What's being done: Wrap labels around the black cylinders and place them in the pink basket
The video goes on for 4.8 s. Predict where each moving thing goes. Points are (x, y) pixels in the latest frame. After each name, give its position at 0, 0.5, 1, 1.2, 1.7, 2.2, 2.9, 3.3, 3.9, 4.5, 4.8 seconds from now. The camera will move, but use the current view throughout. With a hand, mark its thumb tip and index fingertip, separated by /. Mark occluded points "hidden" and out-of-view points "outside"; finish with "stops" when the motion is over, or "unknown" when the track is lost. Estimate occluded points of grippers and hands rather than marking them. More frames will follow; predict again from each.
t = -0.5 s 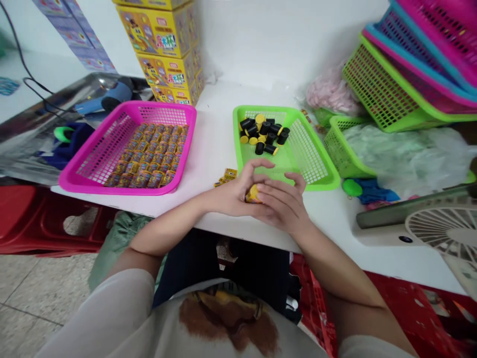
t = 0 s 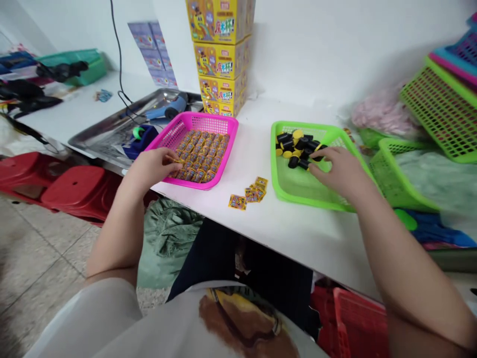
black cylinder with yellow cap: hidden (295, 166) (314, 171) (319, 179) (323, 179) (331, 186) (309, 184) (306, 186) (296, 195) (290, 202) (287, 209)
yellow printed label sleeve: hidden hidden (253, 191) (252, 192) (293, 185) (308, 188) (296, 185) (295, 186) (292, 198) (229, 180) (202, 172)
left hand: (189, 167)/(177, 165) (186, 157)/(181, 155) (254, 196)/(252, 190) (250, 199)/(249, 189) (286, 185)/(284, 176) (301, 189)/(305, 177) (306, 197)/(290, 172) (298, 195)/(300, 179) (308, 208)/(307, 176) (306, 223)/(315, 185) (304, 235)/(321, 201)
right hand: (307, 167)/(306, 158) (283, 167)/(288, 163) (308, 172)/(314, 166) (313, 181)/(321, 173) (319, 177)/(329, 174) (336, 185)/(346, 191) (309, 193)/(323, 196) (307, 191)/(314, 188) (286, 203)/(301, 189) (278, 218)/(281, 208) (284, 220)/(282, 216)

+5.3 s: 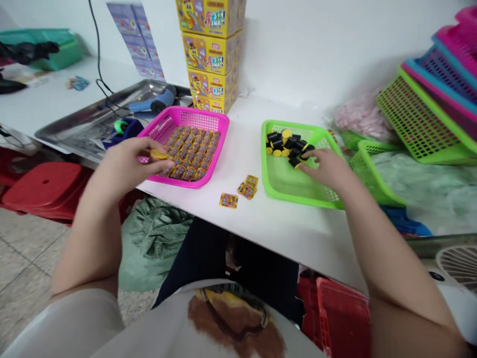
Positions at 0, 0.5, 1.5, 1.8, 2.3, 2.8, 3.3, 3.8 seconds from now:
black cylinder with yellow cap: hidden (297, 163) (310, 171) (308, 171) (310, 171) (313, 180) (301, 194) (291, 195)
yellow printed label sleeve: (147, 157) (158, 163) hidden hidden hidden hidden hidden hidden
yellow printed label sleeve: hidden hidden (250, 182) (249, 180) (268, 180) (281, 189) (282, 194) (276, 191)
left hand: (173, 160)/(162, 156) (162, 169)/(162, 168) (251, 183)/(246, 178) (251, 182)/(249, 182) (274, 191)/(267, 186) (295, 182)/(271, 195) (285, 194)/(270, 198) (291, 207)/(281, 194)
right hand: (296, 167)/(300, 160) (297, 166)/(300, 163) (308, 178)/(309, 167) (307, 177)/(307, 168) (309, 177)/(308, 166) (316, 187)/(316, 175) (302, 199)/(301, 184) (291, 204)/(294, 190)

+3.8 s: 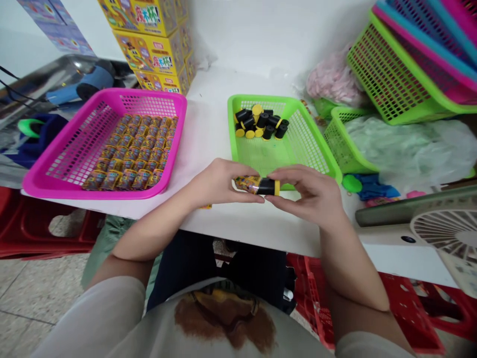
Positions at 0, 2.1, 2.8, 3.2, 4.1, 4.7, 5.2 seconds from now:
black cylinder with yellow cap: (265, 186) (253, 209) (69, 177) (72, 178) (78, 180) stops
black cylinder with yellow cap: hidden hidden hidden (266, 121) (274, 145) (288, 160) (300, 151)
yellow printed label sleeve: (248, 184) (247, 211) (70, 177) (72, 178) (78, 180) stops
yellow printed label sleeve: hidden (220, 182) (220, 182) (220, 182) (220, 179) (225, 169) (267, 174)
left hand: (267, 200)/(256, 185) (274, 239)/(279, 198) (86, 174)/(79, 177) (101, 151)/(87, 166) (215, 183)/(214, 173) (220, 170)/(221, 167) (268, 173)/(262, 173)
right hand: (266, 197)/(267, 181) (256, 218)/(253, 213) (268, 161)/(265, 161) (264, 132)/(261, 118) (266, 152)/(267, 143) (273, 168)/(285, 149) (305, 155)/(306, 137)

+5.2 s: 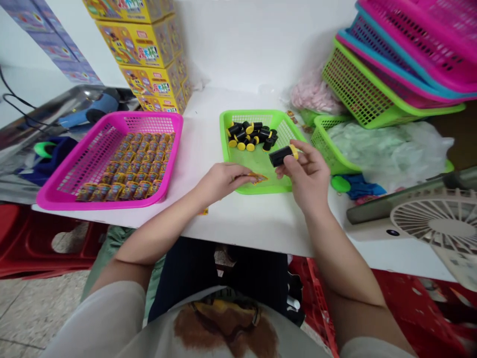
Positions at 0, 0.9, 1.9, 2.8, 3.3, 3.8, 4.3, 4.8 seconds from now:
black cylinder with yellow cap: (282, 156) (271, 169) (252, 172) (241, 198) (243, 193) (189, 162) (161, 174) hidden
yellow printed label sleeve: (257, 178) (257, 180) (245, 176) (236, 201) (210, 183) (184, 165) hidden hidden
left hand: (257, 177)/(253, 178) (246, 181)/(261, 158) (256, 187)/(233, 137) (258, 221)/(251, 185) (257, 206)/(246, 177) (204, 176)/(198, 165) (166, 175)/(168, 171) (207, 185)/(216, 182)
right hand: (286, 159)/(287, 144) (270, 174)/(270, 156) (250, 192)/(261, 182) (240, 216)/(235, 206) (238, 210)/(234, 198) (253, 188)/(252, 179) (253, 168)/(251, 164) (264, 151)/(258, 139)

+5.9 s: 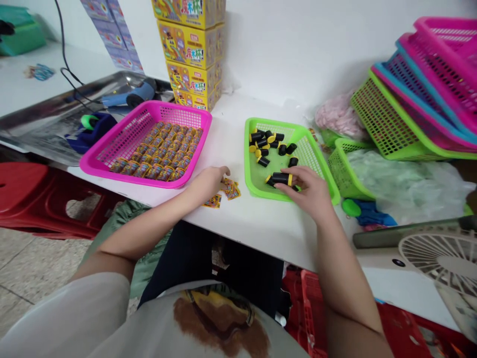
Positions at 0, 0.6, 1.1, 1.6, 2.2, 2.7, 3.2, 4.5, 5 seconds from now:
black cylinder with yellow cap: (282, 179) (302, 173) (290, 179) (275, 189) (264, 194) (263, 201) (260, 205) hidden hidden
yellow printed label sleeve: (227, 184) (278, 170) (274, 177) (270, 185) (264, 192) (257, 198) hidden hidden hidden
left hand: (223, 186)/(228, 178) (268, 173)/(279, 150) (267, 180)/(270, 159) (274, 204)/(270, 156) (279, 212)/(281, 175) (281, 218)/(283, 179) (278, 227)/(284, 190) (204, 160)/(207, 153) (226, 188)/(228, 180)
right hand: (275, 184)/(279, 173) (309, 174)/(311, 165) (293, 182)/(299, 174) (278, 196)/(276, 185) (261, 204)/(265, 191) (254, 212)/(259, 203) (259, 219)/(254, 208) (268, 177)/(267, 168) (276, 173)/(278, 161)

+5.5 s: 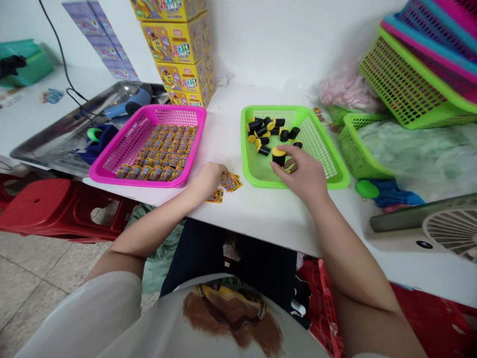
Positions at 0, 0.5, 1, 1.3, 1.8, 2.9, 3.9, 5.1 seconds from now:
black cylinder with yellow cap: (279, 156) (285, 154) (287, 156) (281, 160) (265, 166) (261, 175) (254, 181) hidden
yellow printed label sleeve: (227, 180) (270, 158) (270, 173) (268, 170) (257, 169) (258, 178) (251, 184) hidden
left hand: (221, 176)/(226, 177) (272, 162)/(269, 157) (268, 176)/(269, 143) (266, 173)/(262, 141) (268, 180)/(253, 136) (270, 187)/(260, 143) (268, 191)/(260, 159) (215, 171)/(219, 169)
right hand: (272, 163)/(275, 151) (276, 162)/(281, 147) (289, 157)/(288, 137) (280, 158)/(276, 143) (273, 171)/(262, 153) (253, 185)/(256, 163) (252, 189)/(251, 182) (291, 171)/(292, 163)

